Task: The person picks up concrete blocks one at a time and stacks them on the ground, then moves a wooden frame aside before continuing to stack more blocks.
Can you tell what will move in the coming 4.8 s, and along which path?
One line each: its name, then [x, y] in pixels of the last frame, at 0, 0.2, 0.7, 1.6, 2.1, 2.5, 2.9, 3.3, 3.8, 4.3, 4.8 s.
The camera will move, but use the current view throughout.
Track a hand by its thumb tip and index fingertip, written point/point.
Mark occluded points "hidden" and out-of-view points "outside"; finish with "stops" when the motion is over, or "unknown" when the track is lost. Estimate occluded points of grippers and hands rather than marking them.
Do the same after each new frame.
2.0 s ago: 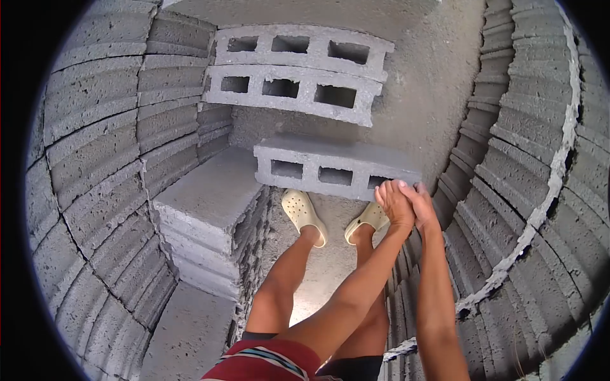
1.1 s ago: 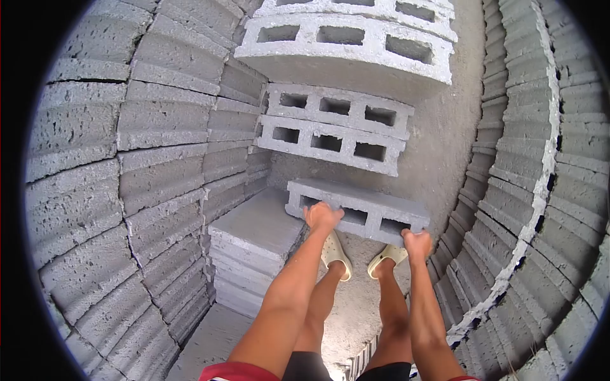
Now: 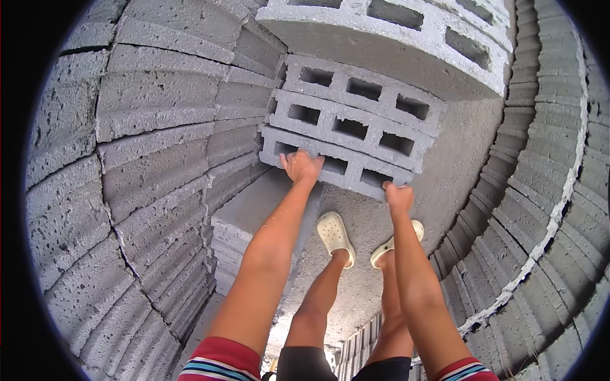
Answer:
gray hollow concrete block: [250, 211] [250, 211] [250, 211] [250, 211] [250, 211] [250, 211] [250, 211] [250, 211] [268, 226] [310, 243] [345, 233]
left hand: [323, 157]/[307, 158] [321, 164]/[309, 162] [321, 161]/[311, 162] [321, 162]/[306, 159] [325, 162]/[310, 162] [322, 163]/[312, 164] [323, 157]/[304, 155] [270, 209]/[256, 197] [216, 227]/[214, 230] [287, 272]/[268, 244] [403, 263]/[392, 263]
right hand: [386, 185]/[394, 191] [386, 187]/[395, 191] [387, 184]/[397, 189] [386, 185]/[393, 187] [390, 185]/[398, 187] [388, 186]/[394, 182] [390, 183]/[397, 187] [346, 222]/[351, 219] [275, 248]/[311, 238] [353, 265]/[366, 251] [409, 265]/[400, 258]

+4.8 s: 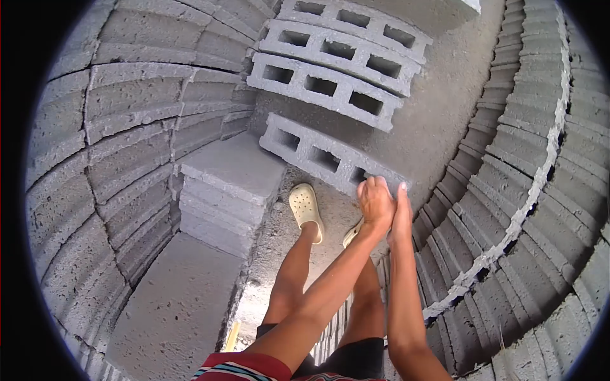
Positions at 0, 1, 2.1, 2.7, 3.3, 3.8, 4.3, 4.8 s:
gray hollow concrete block: [329, 157] [347, 167] [307, 124] [315, 127] [313, 123] stops
gray hollow concrete block: [232, 171] [232, 171] [232, 171] [232, 171] [232, 171] [232, 171] [273, 180] [318, 186]
left hand: [397, 186]/[384, 186] [341, 166]/[325, 163] [292, 120]/[276, 115] [299, 123]/[284, 123] [305, 117]/[283, 115] [194, 156]/[175, 150] [251, 197]/[225, 184] [365, 218]/[350, 214]
right hand: [403, 186]/[391, 188] [395, 190]/[402, 188] [360, 142]/[370, 146] [367, 143]/[377, 148] [366, 143]/[386, 144] [255, 185]/[279, 186] [314, 186]/[313, 183] [351, 212]/[371, 216]

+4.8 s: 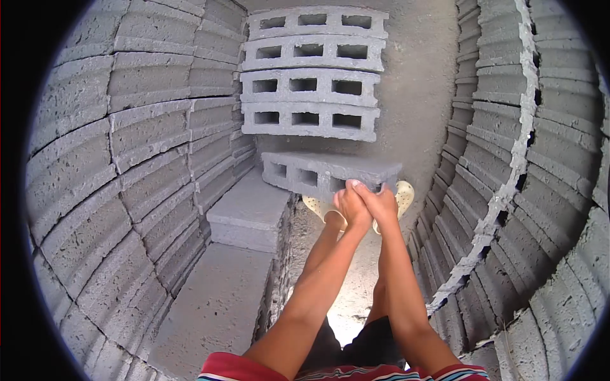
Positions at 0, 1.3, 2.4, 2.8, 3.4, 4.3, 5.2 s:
gray hollow concrete block: [329, 175] [344, 171] [304, 154] stops
left hand: [371, 188]/[357, 188] [331, 178]/[321, 178] [291, 151]/[283, 153] [292, 146]/[273, 149] [438, 246]/[411, 196] [363, 239]/[369, 232] [276, 155]/[280, 164]
right hand: [355, 185]/[379, 187] [393, 182]/[400, 178] [354, 158]/[367, 156] [351, 159]/[377, 159] [439, 207]/[366, 194] [455, 224]/[432, 225] [385, 140]/[378, 148]

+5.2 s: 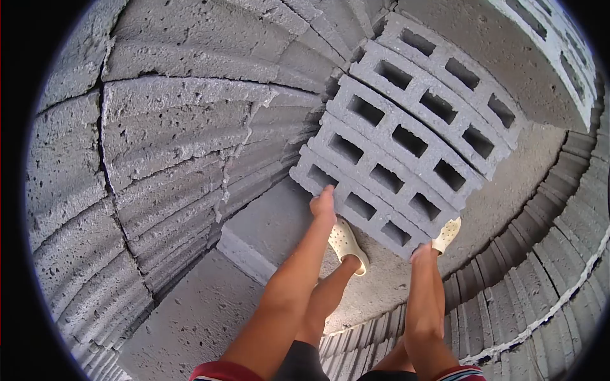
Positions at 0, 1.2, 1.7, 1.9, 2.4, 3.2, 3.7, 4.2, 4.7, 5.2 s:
gray hollow concrete block: [191, 324] [191, 324] [191, 324] [191, 324] [191, 324] [191, 324] [191, 324] [191, 324] [191, 324] [193, 338]
left hand: [329, 185]/[327, 193] [374, 170]/[359, 161] [372, 160]/[354, 144] [393, 138]/[371, 119] [393, 132]/[375, 128] [511, 326]/[503, 300] outside unknown
right hand: [439, 230]/[428, 231] [442, 217]/[434, 215] [444, 213]/[437, 211] [462, 199]/[453, 191] [459, 190]/[448, 185] [461, 306]/[459, 273] unknown

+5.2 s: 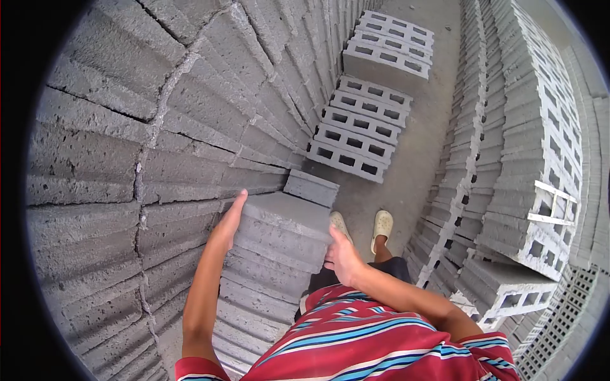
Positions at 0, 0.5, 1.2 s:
gray hollow concrete block: [284, 229] [302, 218] [370, 157]
left hand: [246, 191]/[237, 202] [268, 159]/[276, 179] [396, 127]/[391, 138]
right hand: [333, 226]/[318, 242] [395, 171]/[372, 202] [424, 136]/[416, 143]

